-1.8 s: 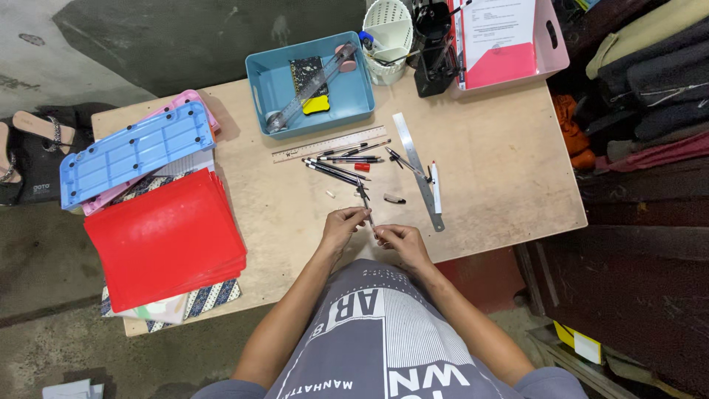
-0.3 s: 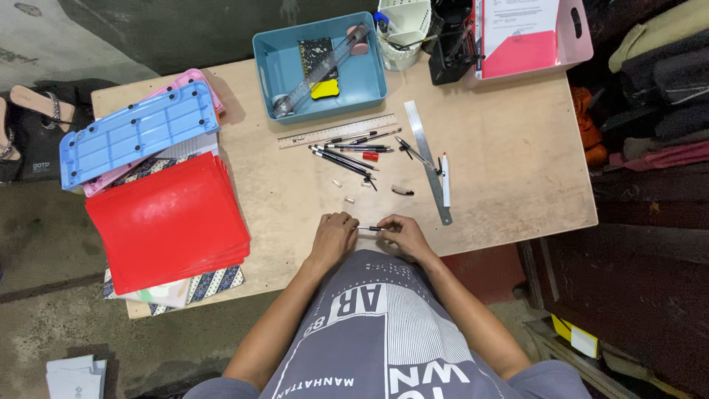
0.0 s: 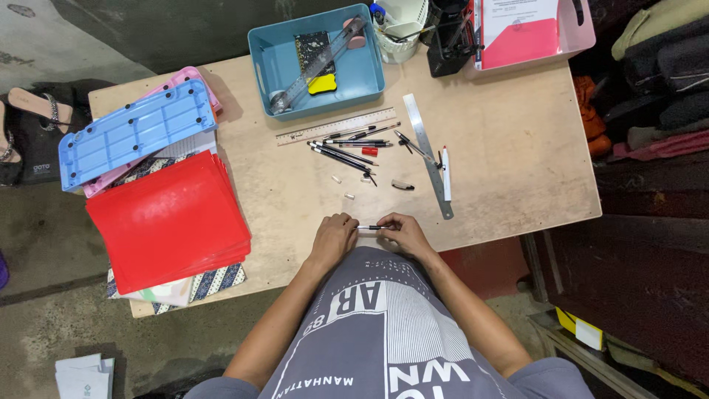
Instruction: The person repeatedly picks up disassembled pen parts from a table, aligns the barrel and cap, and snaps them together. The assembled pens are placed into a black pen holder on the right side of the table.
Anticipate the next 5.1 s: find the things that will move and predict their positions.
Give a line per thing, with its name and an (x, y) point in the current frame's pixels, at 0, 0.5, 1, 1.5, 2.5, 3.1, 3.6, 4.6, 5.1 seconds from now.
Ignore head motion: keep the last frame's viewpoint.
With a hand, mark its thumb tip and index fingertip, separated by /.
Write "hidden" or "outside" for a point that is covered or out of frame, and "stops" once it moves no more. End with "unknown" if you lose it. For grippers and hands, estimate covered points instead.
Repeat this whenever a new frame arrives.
black and clear pen barrel: (369, 227) (344, 227) (325, 227) (322, 222) (415, 204) (428, 204) (432, 202) (424, 222) (399, 222)
small silver pen tip: (350, 196) (350, 196) (350, 196) (344, 193) (443, 172) (451, 176) (451, 182) (438, 218) (415, 217)
left hand: (356, 232)/(356, 225) (333, 233)/(333, 228) (318, 236)/(317, 230) (316, 233)/(314, 228) (407, 211)/(413, 213) (422, 206)/(428, 209) (418, 208)/(426, 210) (421, 228)/(421, 222) (395, 228)/(397, 221)
right hand: (380, 233)/(379, 227) (372, 225)/(370, 209) (361, 204)/(361, 196) (347, 196)/(346, 192) (451, 177)/(448, 170) (464, 174)/(460, 167) (456, 184)/(452, 177) (447, 221)/(441, 215) (421, 221)/(417, 213)

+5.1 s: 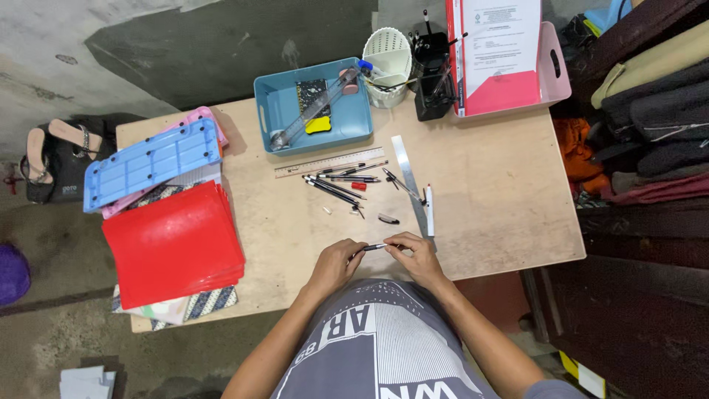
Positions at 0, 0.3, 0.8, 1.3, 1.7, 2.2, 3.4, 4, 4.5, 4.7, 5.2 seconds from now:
black and clear pen barrel: (368, 248) (346, 249) (328, 247) (323, 245) (325, 246) (311, 237) (305, 228) (301, 231) (306, 234) (325, 229) (375, 228)
small silver pen tip: (383, 245) (360, 248) (343, 247) (340, 247) (341, 248) (325, 237) (318, 219) (315, 221) (319, 227) (340, 225) (388, 234)
black pen cap with clip: (392, 181) (392, 181) (392, 181) (392, 181) (392, 181) (392, 181) hidden hidden (381, 246) (390, 245) (393, 236)
left hand: (362, 254)/(365, 247) (337, 255)/(342, 246) (318, 254)/(323, 243) (306, 254)/(318, 237) (308, 253)/(320, 238) (300, 245)/(307, 231) (304, 233)/(306, 224) (301, 234)/(302, 226) (305, 239)/(307, 231) (322, 234)/(325, 226) (365, 230)/(372, 223)
right hand: (388, 249)/(386, 241) (364, 251)/(363, 244) (347, 250)/(345, 244) (346, 247)/(342, 246) (346, 248)/(344, 246) (352, 243)/(353, 235) (377, 175)/(378, 172) (374, 181)/(374, 175) (379, 243)/(384, 235) (390, 246)/(393, 238) (397, 246)/(402, 239)

